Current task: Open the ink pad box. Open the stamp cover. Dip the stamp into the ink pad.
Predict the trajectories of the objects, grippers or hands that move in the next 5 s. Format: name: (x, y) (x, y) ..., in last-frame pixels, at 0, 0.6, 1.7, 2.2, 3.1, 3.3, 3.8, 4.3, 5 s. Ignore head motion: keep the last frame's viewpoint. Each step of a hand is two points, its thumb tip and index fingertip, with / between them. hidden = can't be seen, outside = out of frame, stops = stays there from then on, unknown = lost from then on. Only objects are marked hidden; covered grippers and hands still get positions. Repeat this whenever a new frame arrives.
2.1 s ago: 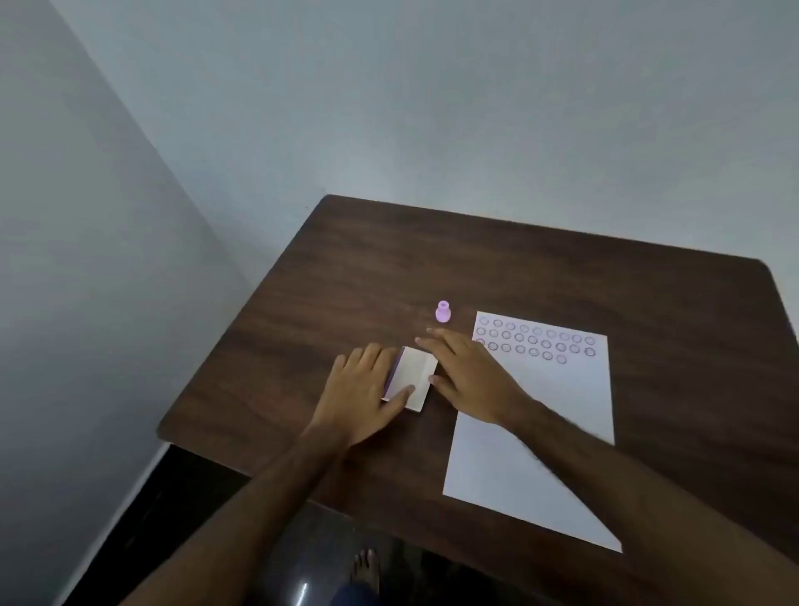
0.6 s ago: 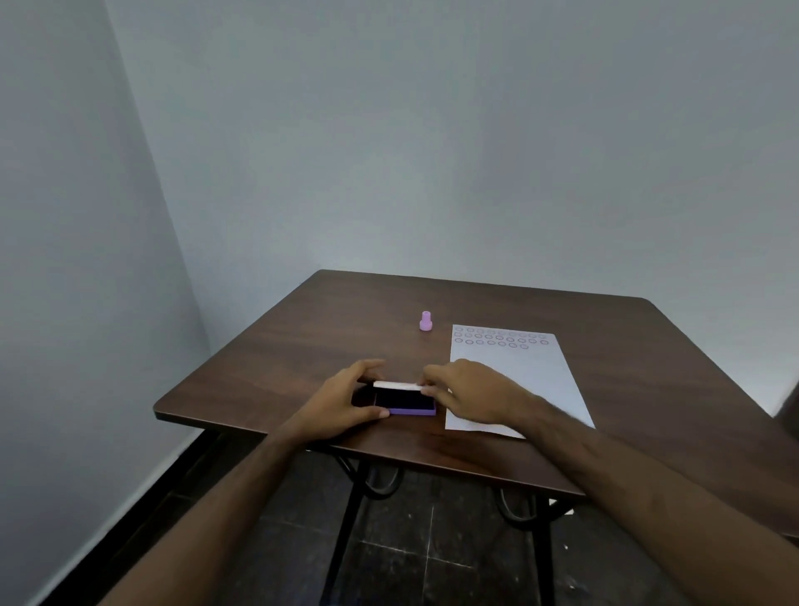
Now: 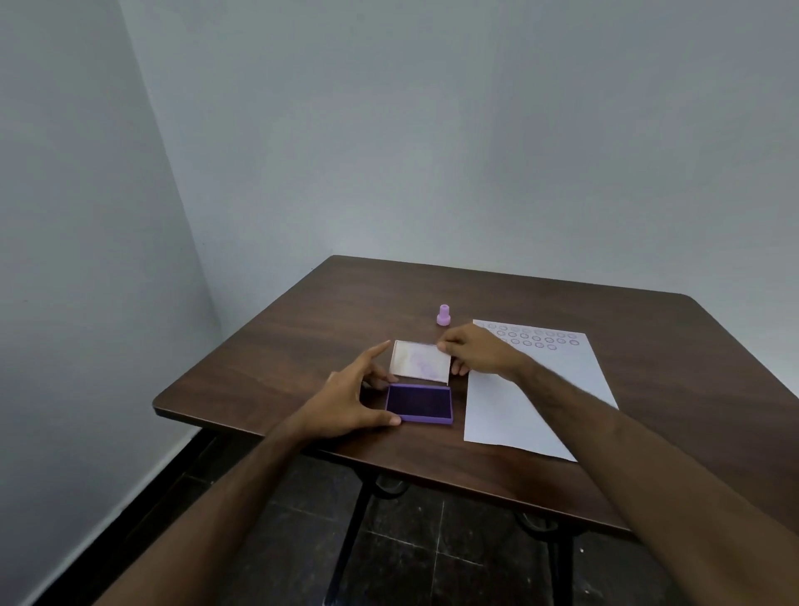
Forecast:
small pink stamp: (443, 314) (443, 314) (422, 351) (442, 337) (408, 385) (401, 395) stops
round pink stamp cap: (443, 322) (443, 322) (410, 351) (375, 358) hidden hidden hidden hidden hidden
left hand: (402, 416)/(392, 339) (381, 361)/(388, 340) (413, 355)/(412, 341) (382, 363)/(373, 351) (405, 416)/(398, 378) (405, 417)/(394, 388) stops
right hand: (442, 344)/(440, 353) (445, 312)/(447, 302) (419, 351)/(416, 346) (447, 334)/(438, 337) (408, 388)/(405, 374) (402, 397)/(400, 387) (396, 396)/(401, 395) (395, 399)/(391, 396) (396, 399)/(387, 394)

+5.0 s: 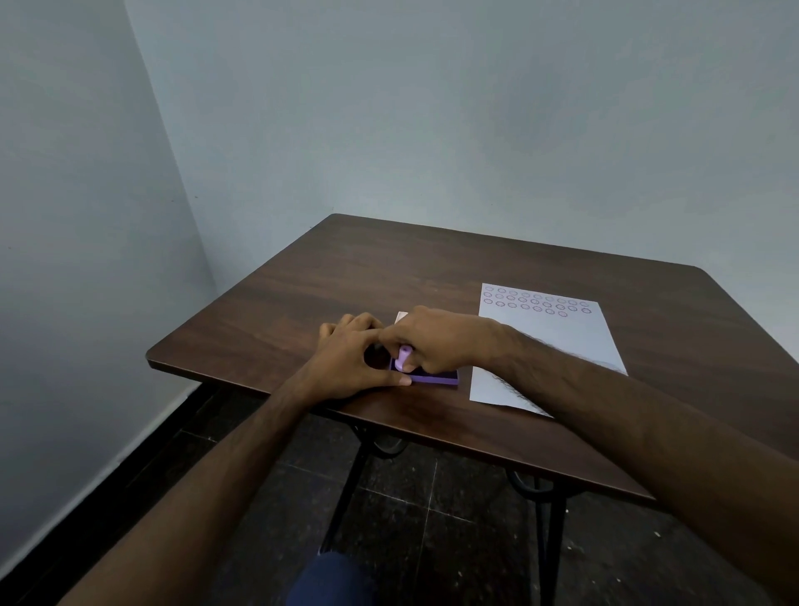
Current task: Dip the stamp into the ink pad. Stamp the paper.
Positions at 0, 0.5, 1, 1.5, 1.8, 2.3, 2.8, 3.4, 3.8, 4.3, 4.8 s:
small pink stamp: (403, 357) (404, 357) (551, 297) (580, 348) (660, 394) (697, 357) (611, 352) (584, 366) stops
white stamped paper sheet: (544, 346) (544, 346) (544, 346) (584, 382) (669, 442) (697, 454) stops
left hand: (409, 380)/(397, 352) (410, 380)/(397, 353) (411, 369)/(398, 336) (485, 362)/(495, 344) (544, 372)/(558, 351) (562, 398)/(571, 384) (559, 393)/(565, 373) (555, 390)/(557, 371) stops
right hand: (400, 360)/(391, 355) (399, 361)/(379, 347) (550, 292)/(542, 301) (588, 342)/(578, 351) (668, 389)/(656, 396) (701, 364)/(680, 360) (615, 353)/(603, 354) (580, 369)/(583, 366) (577, 369)/(580, 367) (582, 369)/(583, 368) (578, 371)/(575, 366)

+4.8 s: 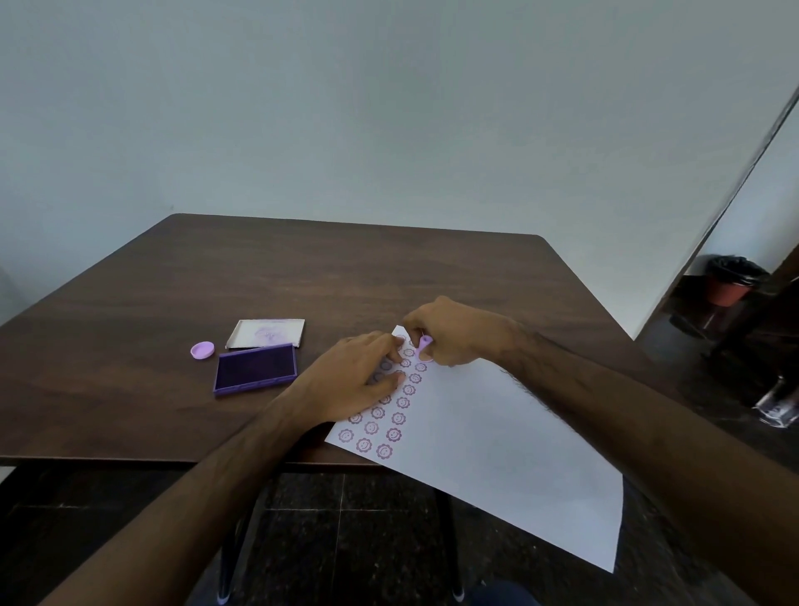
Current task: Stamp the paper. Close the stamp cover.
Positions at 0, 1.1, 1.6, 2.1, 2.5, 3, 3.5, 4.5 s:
small pink stamp: (424, 345) (423, 346) (435, 306) (469, 306) (469, 305) (379, 298) (298, 308) (249, 331)
round pink stamp cap: (202, 350) (202, 350) (202, 350) (202, 350) (202, 350) (202, 350) (197, 339) (223, 341)
left hand: (402, 376)/(400, 356) (402, 377)/(400, 352) (404, 378)/(402, 351) (401, 355)/(398, 339) (395, 349)/(399, 336) (194, 344)/(191, 318) (200, 340)/(197, 338) (234, 357)/(222, 333)
right hand: (422, 351)/(422, 345) (421, 350)/(423, 345) (432, 307)/(438, 312) (476, 295)/(467, 316) (476, 293)/(465, 315) (380, 286)/(375, 308) (292, 295)/(286, 319) (221, 338)/(235, 330)

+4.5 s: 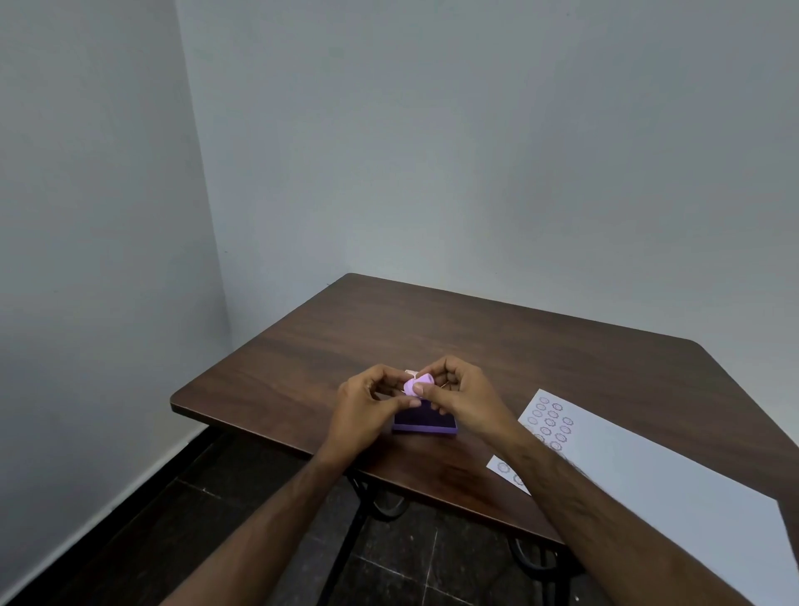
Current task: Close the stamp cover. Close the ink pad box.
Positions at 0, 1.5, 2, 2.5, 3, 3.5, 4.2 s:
white ink pad lid: hidden (431, 386) (429, 359) (427, 382) (427, 385) (424, 387) (422, 414)
small pink stamp: (423, 384) (364, 364) stops
round pink stamp cap: (412, 389) hidden hidden hidden hidden hidden (363, 377)
left hand: (417, 403)/(412, 382) (407, 370)/(404, 355) (397, 354)/(396, 330) (393, 381)/(396, 372) (390, 382)/(396, 371) (391, 383)/(396, 373) (403, 432)/(403, 406)
right hand: (414, 386)/(421, 381) (458, 389)/(458, 393) (462, 367)/(461, 355) (452, 372)/(456, 375) (456, 380)/(456, 381) (452, 381)/(452, 381) (447, 430)/(441, 406)

